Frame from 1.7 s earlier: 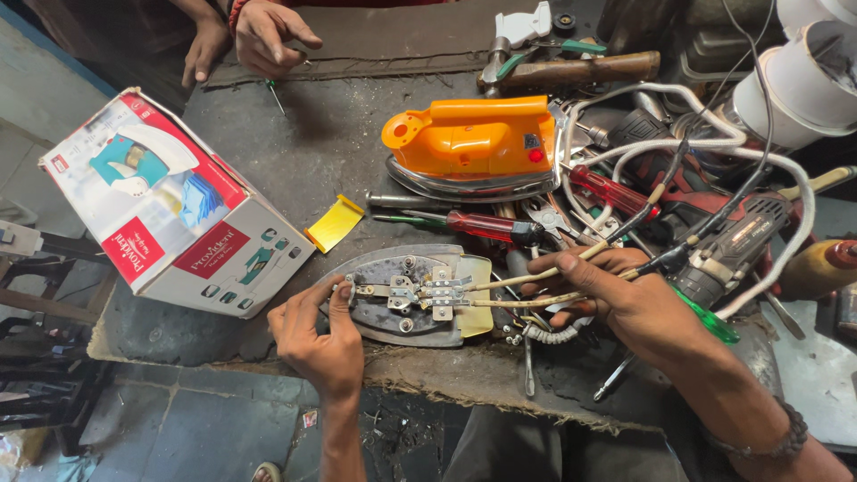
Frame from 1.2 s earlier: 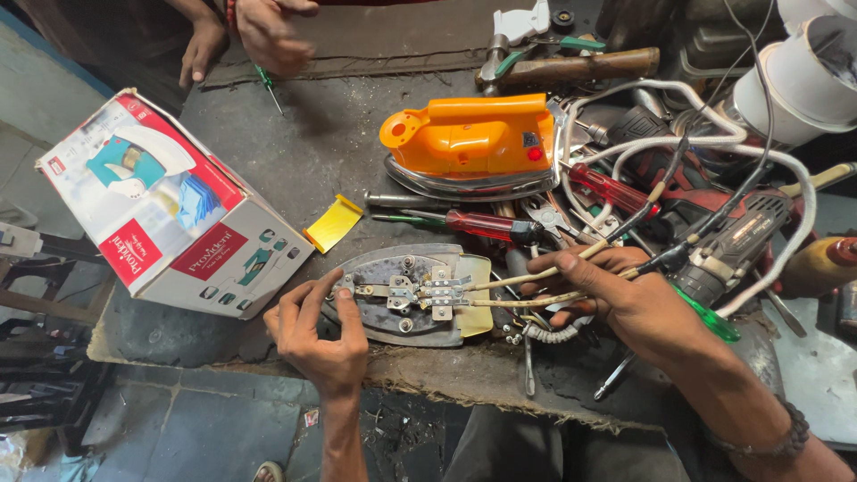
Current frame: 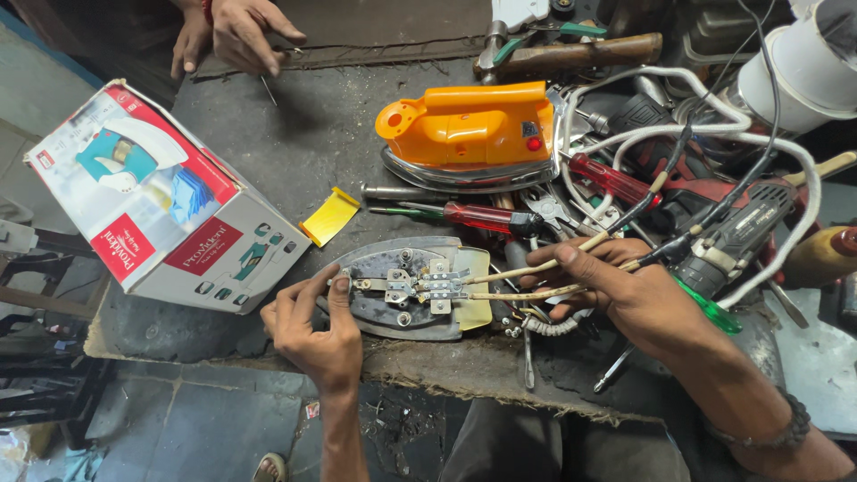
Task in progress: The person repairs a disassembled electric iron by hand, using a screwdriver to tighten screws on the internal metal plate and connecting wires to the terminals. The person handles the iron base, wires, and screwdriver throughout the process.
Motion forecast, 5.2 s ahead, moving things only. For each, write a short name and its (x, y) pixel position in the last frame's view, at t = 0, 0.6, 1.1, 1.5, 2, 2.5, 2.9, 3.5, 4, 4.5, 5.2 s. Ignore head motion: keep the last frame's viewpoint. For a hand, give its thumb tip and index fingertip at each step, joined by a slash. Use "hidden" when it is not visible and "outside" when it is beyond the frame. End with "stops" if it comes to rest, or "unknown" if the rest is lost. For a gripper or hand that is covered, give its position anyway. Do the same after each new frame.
pair of cream-sleeved test lead wires: (546, 278) (545, 278) (547, 278) (545, 278) (540, 280) (540, 281) (540, 281) (536, 281) (536, 282) (554, 277) (567, 256)
left hand: (344, 278)/(334, 273) (350, 274)/(334, 278) (348, 272)/(333, 288) (349, 273)/(333, 290) (346, 274)/(330, 291) (339, 288)/(331, 270) (337, 285)/(334, 274) (337, 282)/(331, 274) (343, 276)/(327, 290) (340, 278)/(325, 282) (367, 284)/(360, 275)
right hand: (565, 252)/(534, 263) (566, 251)/(535, 262) (565, 250)/(535, 261) (564, 252)/(533, 263) (562, 253)/(532, 263) (562, 251)/(532, 263) (562, 251)/(532, 263) (562, 252)/(532, 260) (561, 252)/(531, 261) (587, 237)/(553, 253) (612, 217)/(568, 232)

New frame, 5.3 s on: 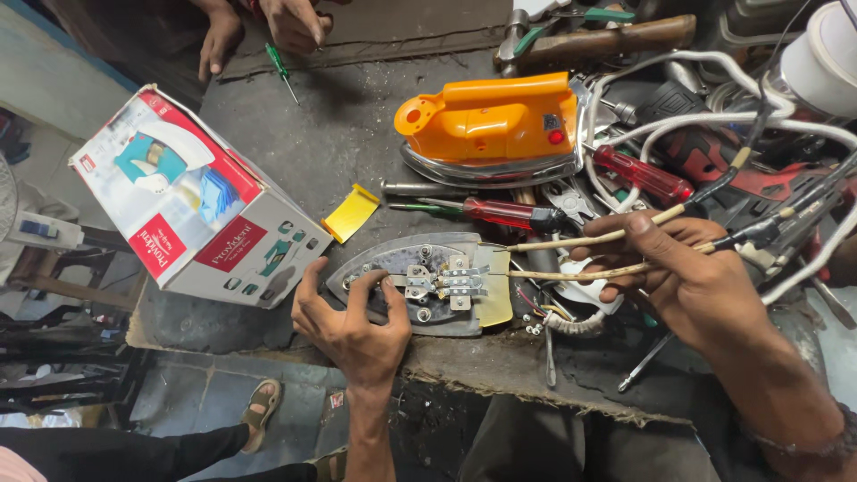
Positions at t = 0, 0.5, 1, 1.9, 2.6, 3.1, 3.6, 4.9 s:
right hand: (641, 216)/(593, 233) (635, 217)/(589, 235) (628, 222)/(583, 235) (619, 228)/(579, 241) stops

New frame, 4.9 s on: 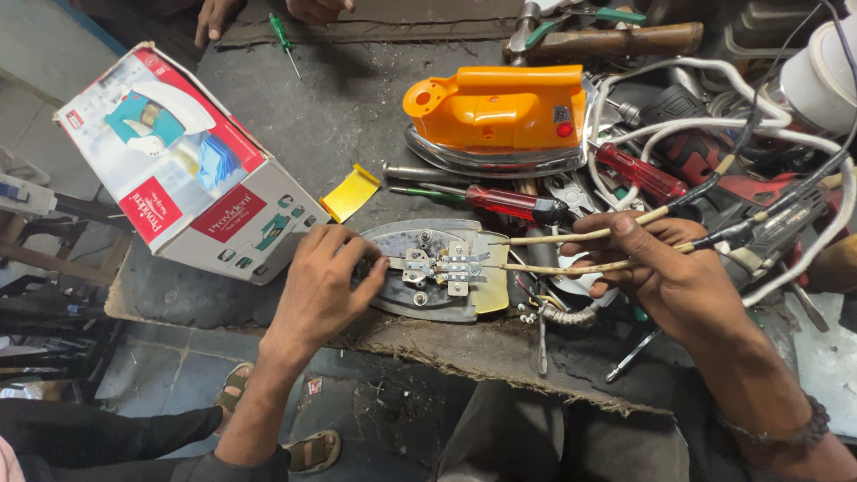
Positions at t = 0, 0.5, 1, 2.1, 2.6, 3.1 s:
left hand: (383, 266)/(371, 256) (378, 267)/(381, 251) (382, 267)/(372, 259) (383, 267)/(377, 255) (363, 266)/(361, 239) (336, 264)/(331, 254)

